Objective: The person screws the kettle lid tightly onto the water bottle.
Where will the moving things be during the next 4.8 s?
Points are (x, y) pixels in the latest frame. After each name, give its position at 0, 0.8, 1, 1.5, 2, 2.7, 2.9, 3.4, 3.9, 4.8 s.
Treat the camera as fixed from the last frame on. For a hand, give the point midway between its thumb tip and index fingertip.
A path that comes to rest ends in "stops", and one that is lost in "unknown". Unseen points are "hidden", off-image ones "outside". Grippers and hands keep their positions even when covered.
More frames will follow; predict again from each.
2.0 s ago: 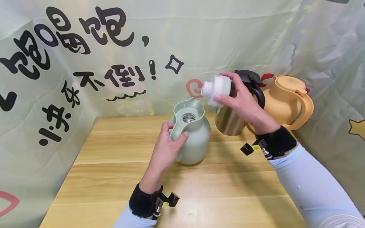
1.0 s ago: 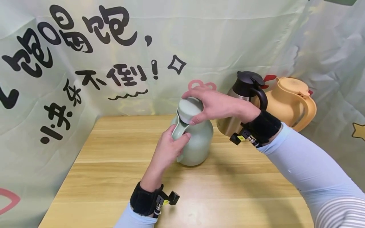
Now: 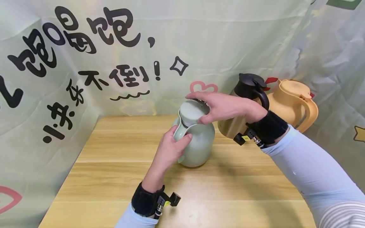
right hand: (195, 110) (195, 107) (194, 107) (193, 108) (194, 103) (197, 106) (197, 109) (198, 106) (200, 104) (198, 103)

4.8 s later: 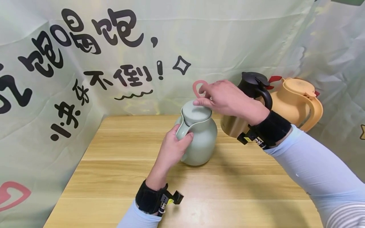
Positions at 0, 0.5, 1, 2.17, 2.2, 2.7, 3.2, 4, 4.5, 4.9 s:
left hand: (195, 133) (195, 132) (195, 132) (195, 136) (195, 136) (195, 138) (197, 139) (204, 136) (194, 133) (189, 140)
right hand: (200, 101) (196, 109) (194, 110) (199, 112) (199, 112) (199, 112) (198, 113) (199, 111) (212, 103) (216, 123)

